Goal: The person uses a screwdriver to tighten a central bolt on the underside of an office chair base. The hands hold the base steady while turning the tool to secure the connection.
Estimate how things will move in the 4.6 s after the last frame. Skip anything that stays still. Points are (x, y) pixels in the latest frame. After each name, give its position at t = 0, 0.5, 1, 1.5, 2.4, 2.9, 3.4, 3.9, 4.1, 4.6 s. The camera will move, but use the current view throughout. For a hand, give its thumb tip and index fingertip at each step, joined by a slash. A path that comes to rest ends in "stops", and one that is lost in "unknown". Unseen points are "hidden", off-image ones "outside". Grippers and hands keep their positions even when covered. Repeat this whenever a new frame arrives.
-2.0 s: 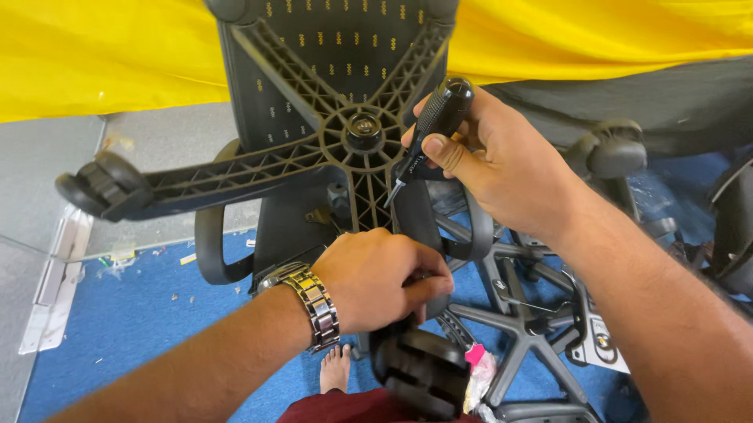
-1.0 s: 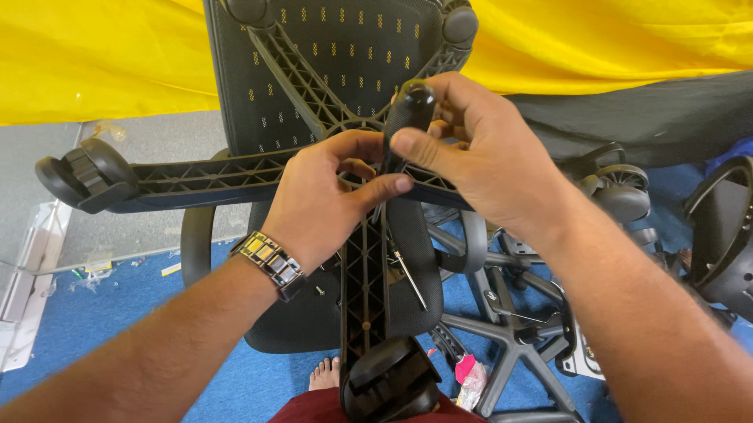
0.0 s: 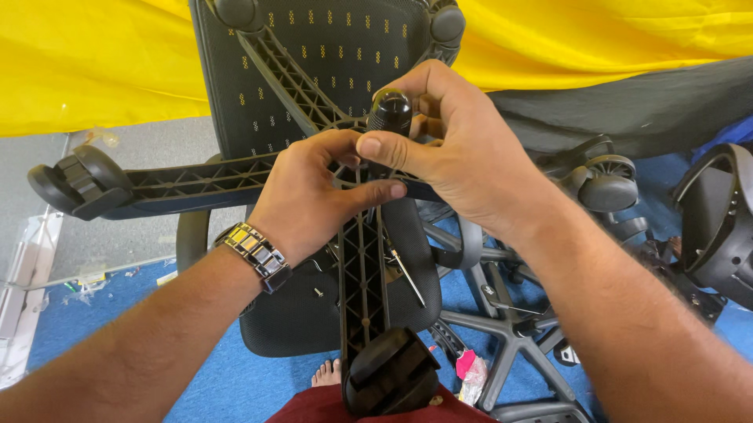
black-handled screwdriver: (387, 129) (390, 134) (390, 133) (388, 129) (400, 134) (399, 126) (398, 129) (409, 129) (404, 125) (390, 124)
left hand: (398, 194)/(380, 158) (400, 195)/(384, 164) (397, 192)/(381, 167) (398, 187)/(387, 164) (401, 191)/(395, 163) (394, 188)/(384, 170) (393, 194)/(382, 166) (389, 195)/(384, 168) (391, 190)/(379, 165) (391, 190)/(381, 173)
right hand: (364, 142)/(376, 101) (364, 152)/(383, 115) (363, 154)/(379, 116) (370, 163)/(375, 113) (366, 160)/(374, 119) (386, 147)/(382, 111) (398, 149)/(385, 117) (387, 134)/(379, 112) (368, 133)/(381, 120) (373, 140)/(363, 102)

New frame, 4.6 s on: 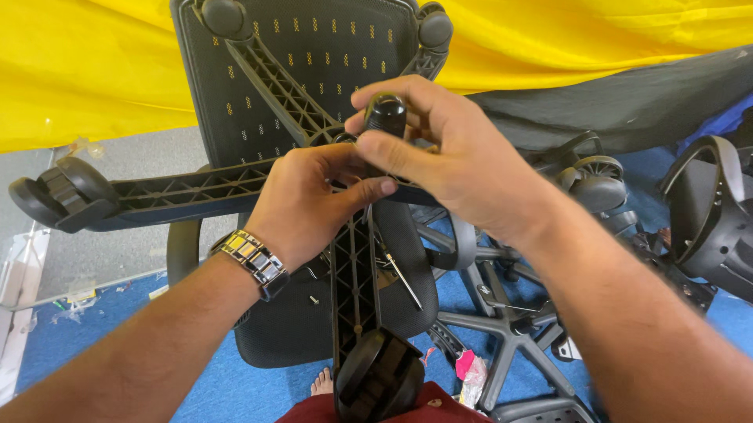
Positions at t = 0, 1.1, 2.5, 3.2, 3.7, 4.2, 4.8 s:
right hand: (367, 144)/(356, 106) (374, 135)/(368, 101) (384, 139)/(366, 89) (363, 145)/(368, 103) (364, 147)/(377, 103) (358, 151)/(369, 115) (376, 142)/(358, 91)

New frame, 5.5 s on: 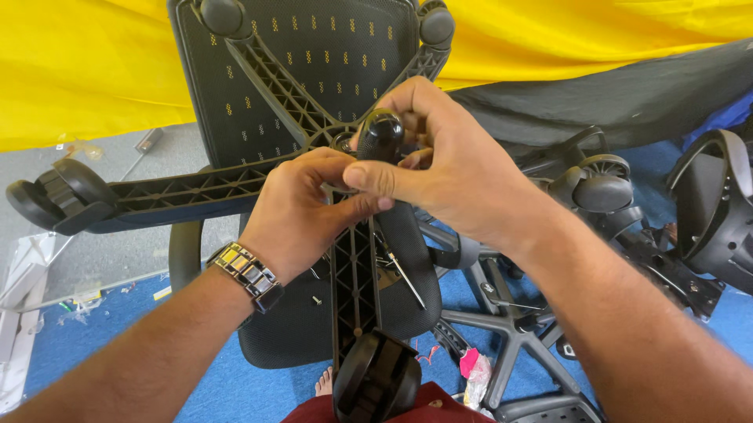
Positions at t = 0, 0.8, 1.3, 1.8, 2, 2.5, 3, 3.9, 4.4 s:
right hand: (351, 173)/(365, 129) (361, 177)/(376, 129) (348, 175)/(368, 131) (359, 167)/(374, 124) (379, 157)/(371, 115) (369, 161)/(368, 122) (358, 168)/(362, 130) (357, 154)/(372, 117) (363, 168)/(378, 127)

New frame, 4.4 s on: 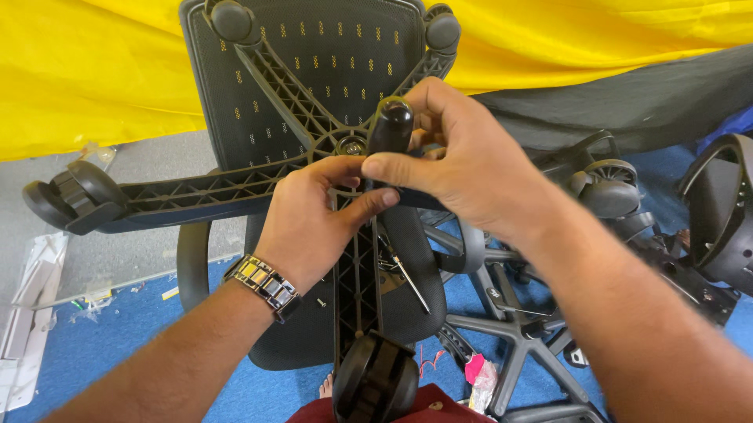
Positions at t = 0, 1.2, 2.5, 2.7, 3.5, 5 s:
left hand: (394, 193)/(376, 171) (387, 193)/(379, 169) (381, 202)/(369, 189) (389, 198)/(374, 169) (388, 200)/(377, 177) (393, 194)/(382, 170)
right hand: (365, 167)/(381, 126) (388, 158)/(375, 114) (373, 165)/(362, 123) (367, 162)/(378, 134) (373, 160)/(369, 129) (361, 159)/(374, 120)

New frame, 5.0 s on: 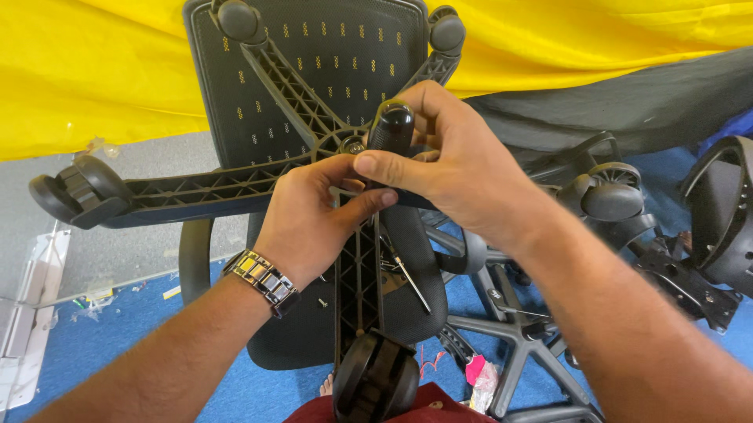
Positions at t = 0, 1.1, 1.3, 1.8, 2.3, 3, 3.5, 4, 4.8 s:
black-handled screwdriver: (389, 137) (383, 136) (384, 141) (389, 138) (383, 137) (383, 140) (387, 141) (407, 140) (400, 148)
left hand: (393, 195)/(382, 172) (385, 204)/(374, 177) (393, 202)/(380, 183) (384, 204)/(377, 178) (386, 201)/(378, 176) (389, 201)/(380, 178) (394, 204)/(383, 188) (394, 207)/(386, 178) (398, 213)/(388, 185)
right hand: (361, 161)/(374, 122) (378, 160)/(375, 122) (364, 169)/(373, 125) (382, 167)/(376, 121) (380, 160)/(369, 127) (383, 159)/(371, 119) (373, 157)/(365, 123) (386, 162)/(389, 118) (387, 180)/(383, 128)

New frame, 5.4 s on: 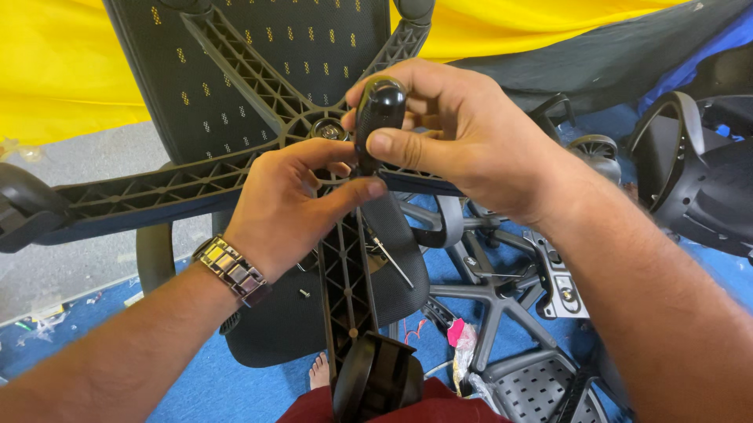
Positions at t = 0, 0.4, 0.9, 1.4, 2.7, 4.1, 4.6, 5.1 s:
black-handled screwdriver: (379, 120) (378, 117) (379, 123) (379, 127) (380, 118) (380, 127) (389, 127) (394, 128)
black five-leg chair base with casters: (328, 137) (327, 136) (326, 136) (323, 137) (341, 141) (347, 150) (352, 146) (358, 147)
left hand: (380, 195)/(369, 162) (383, 193)/(370, 163) (379, 195)/(367, 157) (381, 194)/(367, 160) (384, 188)/(369, 164) (385, 188)/(363, 168) (395, 190)/(370, 164) (399, 193)/(373, 169)
right hand: (381, 149)/(369, 110) (386, 142)/(369, 100) (365, 143)/(358, 100) (358, 150)/(358, 113) (391, 145)/(357, 96) (384, 154)/(351, 110) (389, 157)/(365, 119) (379, 162)/(375, 119)

